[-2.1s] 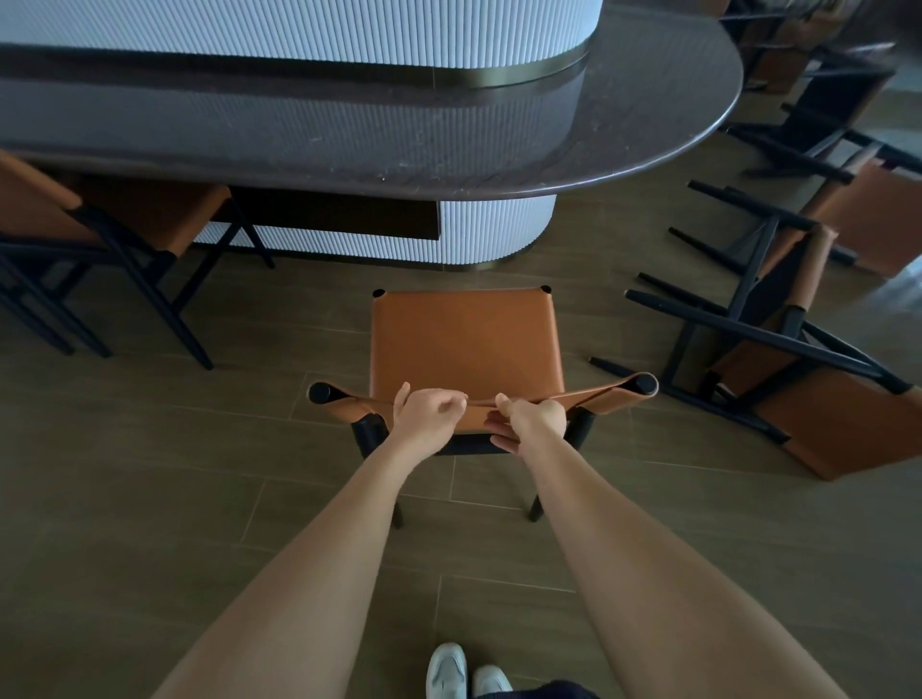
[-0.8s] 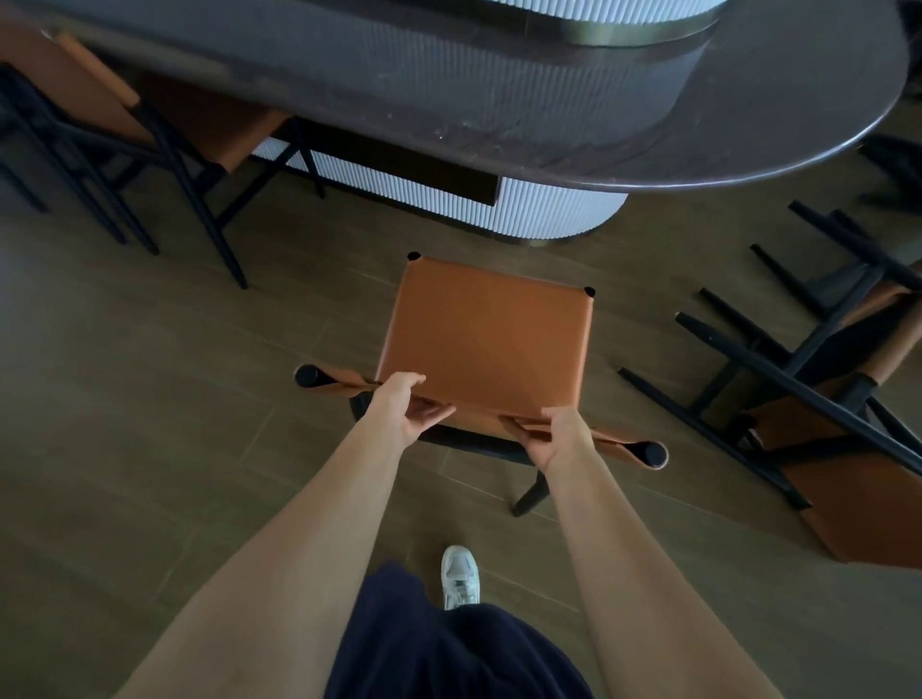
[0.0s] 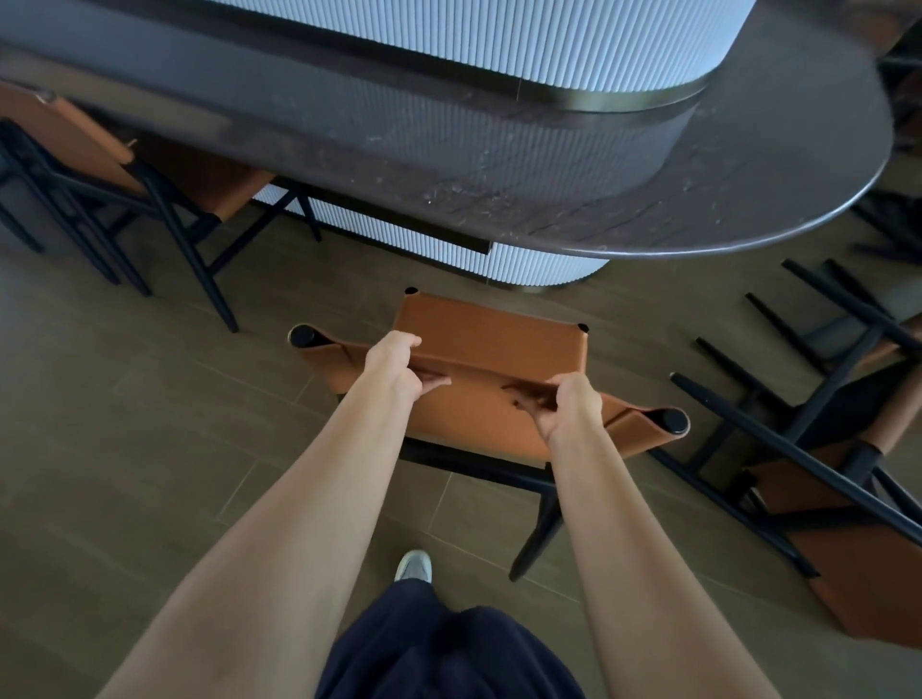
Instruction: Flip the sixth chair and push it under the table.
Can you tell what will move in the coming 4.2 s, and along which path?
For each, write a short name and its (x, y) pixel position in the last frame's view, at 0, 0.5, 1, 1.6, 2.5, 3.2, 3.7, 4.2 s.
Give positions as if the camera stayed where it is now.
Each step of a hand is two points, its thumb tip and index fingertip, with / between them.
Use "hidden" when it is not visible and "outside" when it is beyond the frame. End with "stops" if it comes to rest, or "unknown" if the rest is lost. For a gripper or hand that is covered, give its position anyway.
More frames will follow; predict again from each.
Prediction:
tan leather chair with black frame: (483, 404) (482, 334) (485, 290) (411, 223) (210, 156) (202, 106) (175, 119) (168, 128)
left hand: (428, 342)/(417, 350) (445, 298)/(446, 294) (452, 265)/(450, 259) (368, 188)/(368, 180) (213, 128)/(207, 115) (201, 97)/(200, 84) (198, 89)/(203, 96) (189, 108)/(196, 111)
right hand: (542, 392)/(541, 378) (550, 328)/(554, 320) (558, 293)/(562, 285) (481, 206)/(489, 197) (313, 153)/(320, 139) (285, 115)/(291, 104) (283, 118)/(280, 116) (272, 137)/(272, 133)

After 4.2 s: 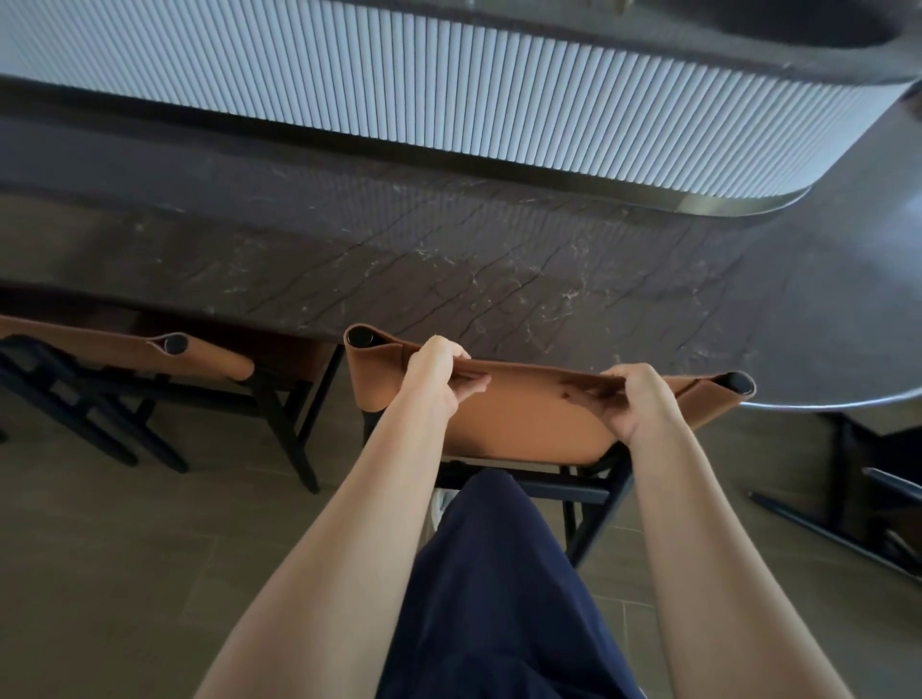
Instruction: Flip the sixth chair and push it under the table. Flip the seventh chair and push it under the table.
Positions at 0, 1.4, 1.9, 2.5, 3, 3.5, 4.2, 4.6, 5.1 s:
tan leather chair with black frame: (516, 432) (463, 415) (464, 417) (465, 415) (473, 410) (433, 400) stops
left hand: (472, 364)/(473, 361) (419, 388)/(418, 375) (421, 386)/(421, 374) (428, 379)/(424, 373) (446, 389)/(454, 391) (565, 419)/(582, 419) outside outside outside
right hand: (594, 383)/(587, 374) (531, 404)/(536, 403) (530, 401)/(537, 397) (534, 398)/(544, 395) (572, 402)/(562, 405) (732, 471)/(712, 454) outside outside outside

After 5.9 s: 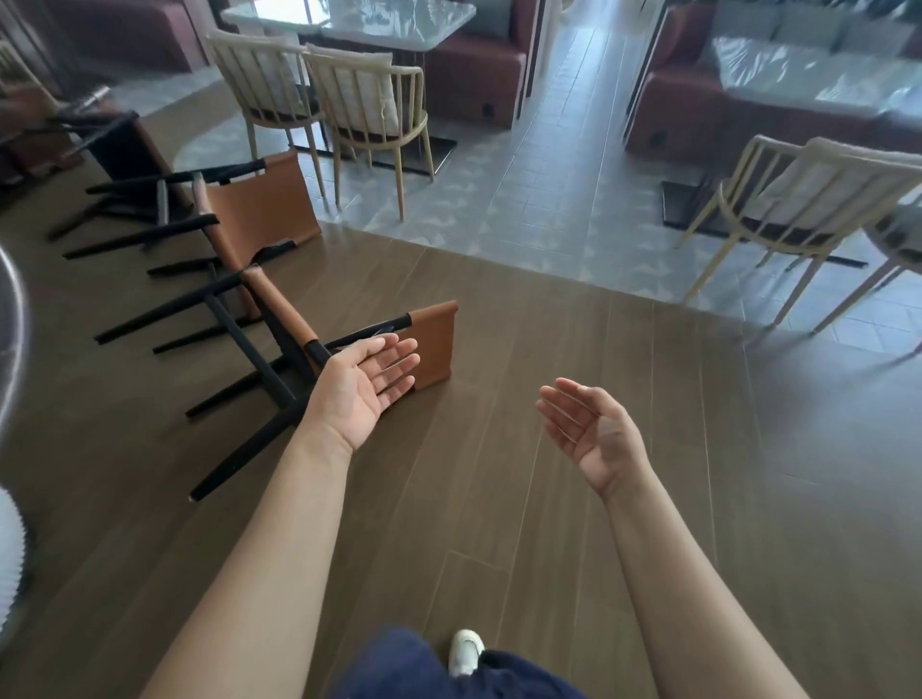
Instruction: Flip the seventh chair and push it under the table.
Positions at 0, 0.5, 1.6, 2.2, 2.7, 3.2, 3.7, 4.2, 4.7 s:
left hand: (386, 346)/(400, 338) (426, 250)/(437, 246) (493, 159)/(499, 153) (471, 178)/(477, 171) (469, 189)/(473, 183) (461, 252)/(466, 251) (458, 321)/(453, 320) unknown
right hand: (573, 391)/(555, 384) (557, 292)/(543, 286) (565, 196)/(556, 193) (525, 191)/(516, 189) (495, 199)/(488, 202) (481, 265)/(475, 267) (457, 331)/(452, 338) unknown

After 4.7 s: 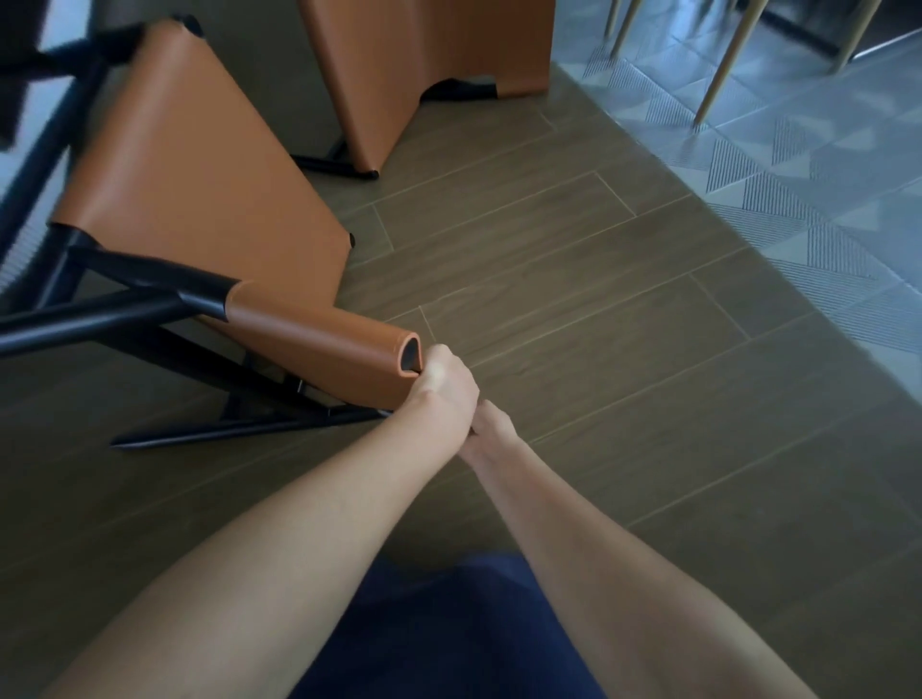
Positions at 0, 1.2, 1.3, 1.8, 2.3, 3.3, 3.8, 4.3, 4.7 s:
tan leather chair with black frame: (216, 259) outside outside outside outside outside outside outside outside
right hand: (460, 416)/(449, 414) outside outside unknown

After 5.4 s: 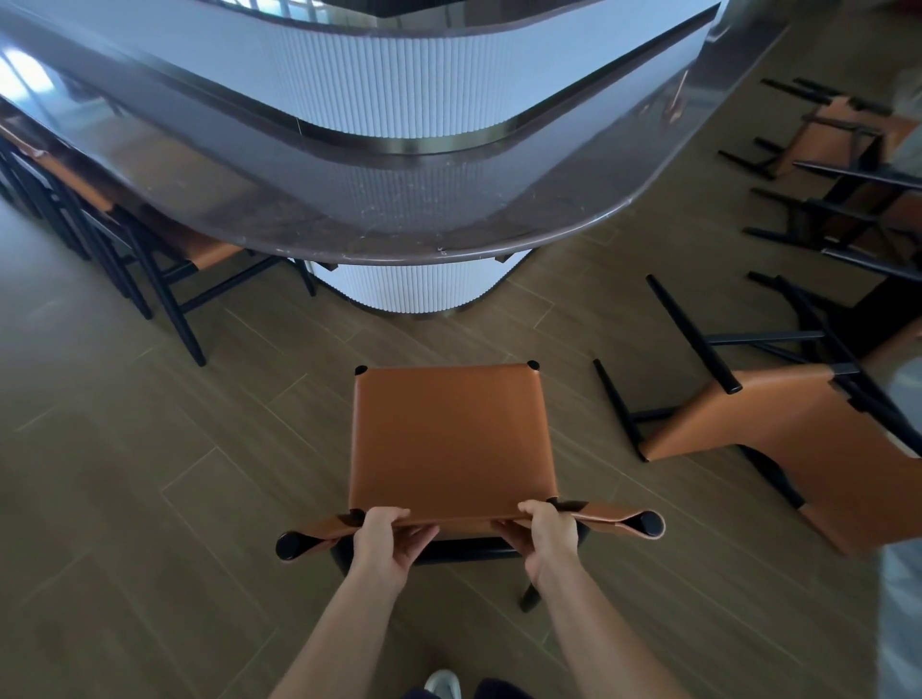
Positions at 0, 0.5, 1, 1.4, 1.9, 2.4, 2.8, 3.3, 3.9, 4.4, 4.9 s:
tan leather chair with black frame: (454, 483) (456, 444) (472, 403) (474, 390) (463, 352) (484, 316) (547, 287) (591, 230) (592, 213) (601, 231) (606, 247)
left hand: (413, 513)/(409, 504) (415, 435)/(416, 431) (405, 383)/(410, 388) (401, 376)/(405, 377) (398, 326)/(402, 328) (425, 288)/(428, 283) (485, 260)/(487, 251) (534, 208)/(535, 201) (546, 203)/(547, 197) (554, 228)/(551, 227) (571, 253)/(568, 248)
right hand: (516, 511)/(522, 503) (521, 407)/(526, 422) (514, 382)/(514, 378) (510, 370)/(513, 372) (506, 328)/(507, 332) (534, 288)/(537, 281) (588, 257)/(583, 255) (623, 204)/(616, 204) (618, 196)/(616, 200) (623, 220)/(629, 214) (636, 239)/(642, 232)

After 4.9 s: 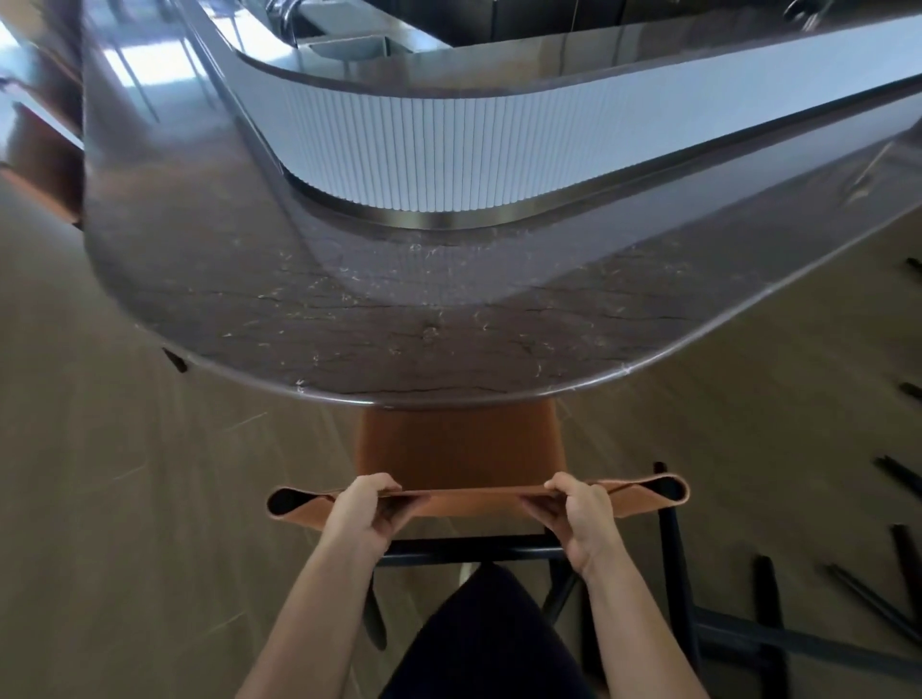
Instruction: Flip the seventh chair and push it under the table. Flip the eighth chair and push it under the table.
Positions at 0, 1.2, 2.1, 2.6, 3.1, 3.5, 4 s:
tan leather chair with black frame: (464, 497) (453, 447) (465, 427) (467, 428) (468, 430) (464, 440) (464, 440)
left hand: (400, 489)/(396, 480) (410, 443)/(413, 438) (418, 409)/(421, 412) (415, 413)/(417, 408) (416, 410)/(414, 405) (442, 429)/(448, 423) (604, 672)/(615, 640)
right hand: (542, 486)/(546, 486) (526, 436)/(529, 433) (537, 396)/(541, 403) (532, 396)/(538, 400) (534, 400)/(538, 394) (564, 430)/(554, 431) outside

